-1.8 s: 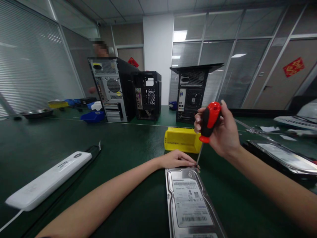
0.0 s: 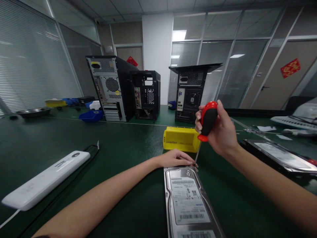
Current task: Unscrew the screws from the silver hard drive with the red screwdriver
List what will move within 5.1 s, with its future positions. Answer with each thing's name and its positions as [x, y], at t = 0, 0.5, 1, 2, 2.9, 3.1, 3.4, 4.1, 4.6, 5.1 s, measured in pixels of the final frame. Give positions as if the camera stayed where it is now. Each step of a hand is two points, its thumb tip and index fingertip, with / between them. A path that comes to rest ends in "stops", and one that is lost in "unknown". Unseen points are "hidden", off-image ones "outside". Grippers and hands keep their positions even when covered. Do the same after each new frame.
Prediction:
red and black screwdriver: [205, 128] [206, 129] [204, 129] [202, 129] [212, 128] [213, 129] [214, 130] [220, 125] [220, 137] [223, 136]
left hand: [191, 165]/[198, 166] [191, 165]/[198, 167] [192, 165]/[198, 167] [160, 191]/[193, 163] [165, 185]/[195, 166] [164, 186]/[194, 167] [165, 185]/[193, 168] [190, 178]/[199, 166] [198, 175]/[203, 173] [197, 174]/[202, 173]
right hand: [220, 100]/[201, 109] [209, 105]/[206, 115] [207, 105]/[201, 113] [211, 105]/[194, 108] [209, 109]/[207, 115] [206, 110]/[207, 117] [206, 111]/[208, 115] [221, 99]/[214, 107] [221, 101]/[215, 111] [236, 95]/[229, 109]

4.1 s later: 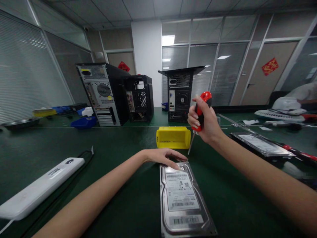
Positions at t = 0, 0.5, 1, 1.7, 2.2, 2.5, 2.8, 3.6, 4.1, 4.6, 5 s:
red and black screwdriver: [199, 120] [200, 131] [202, 129] [198, 130] [195, 130] [200, 127] [201, 127] [196, 129] stops
left hand: [180, 171]/[189, 160] [188, 168]/[193, 166] [187, 167]/[193, 166] [187, 167]/[193, 165] stops
right hand: [196, 98]/[193, 105] [198, 100]/[195, 109] [206, 94]/[205, 106] [194, 103]/[199, 108] [194, 102]/[193, 110] [211, 94]/[203, 104] [208, 94]/[203, 105] [192, 103]/[200, 107] stops

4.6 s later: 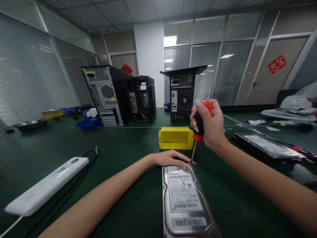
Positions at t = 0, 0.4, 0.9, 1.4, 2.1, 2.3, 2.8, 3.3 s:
right hand: [197, 102]/[203, 107] [196, 103]/[204, 106] [196, 105]/[202, 108] [195, 105]/[201, 108] [198, 102]/[201, 107] [207, 100]/[195, 105] [192, 106]/[198, 109] [197, 104]/[194, 103]

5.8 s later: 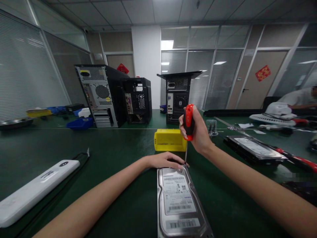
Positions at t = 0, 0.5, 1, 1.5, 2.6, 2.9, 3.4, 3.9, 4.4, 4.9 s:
left hand: [184, 169]/[189, 167] [184, 168]/[191, 167] [184, 168]/[189, 165] [185, 169]/[189, 159] [188, 171]/[193, 169] stops
right hand: [194, 107]/[184, 113] [196, 107]/[184, 112] [202, 106]/[184, 113] [188, 111]/[189, 118] [193, 106]/[185, 105] [187, 109]/[187, 108] [188, 109]/[181, 107] [192, 105]/[182, 109] [183, 114]/[187, 113] [183, 113]/[185, 112]

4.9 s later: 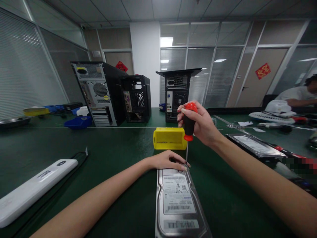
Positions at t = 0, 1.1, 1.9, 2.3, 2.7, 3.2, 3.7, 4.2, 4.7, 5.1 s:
red and black screwdriver: hidden hidden hidden hidden hidden [190, 130] hidden hidden [200, 111] [210, 151]
left hand: [187, 170]/[191, 167] [187, 170]/[191, 168] [187, 171]/[191, 168] [186, 170]/[191, 168] [185, 171]/[191, 167] [184, 171]/[191, 167] [185, 171]/[192, 167] [185, 171]/[191, 167] [182, 165]/[186, 162] [155, 129]/[152, 123]
right hand: [183, 111]/[185, 109] [194, 103]/[182, 101] [189, 106]/[179, 106] [184, 110]/[188, 107] [190, 105]/[181, 108] [193, 102]/[183, 106] [182, 112]/[185, 112] [182, 114]/[180, 110] [198, 94]/[203, 86] [194, 138]/[194, 134]

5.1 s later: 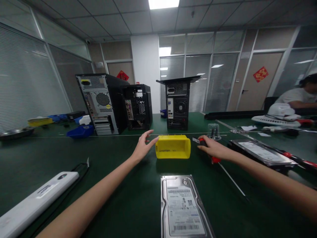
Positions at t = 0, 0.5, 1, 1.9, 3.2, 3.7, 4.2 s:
red and black screwdriver: [216, 161] [211, 170] [230, 191] stops
left hand: [157, 137]/[154, 131] [163, 140]/[164, 136] [159, 140]/[159, 134] [168, 157]/[167, 165] [182, 157]/[183, 161] [183, 159]/[180, 160] [182, 162]/[181, 160]
right hand: [198, 145]/[198, 141] [194, 156]/[193, 150] [202, 157]/[199, 145] unknown

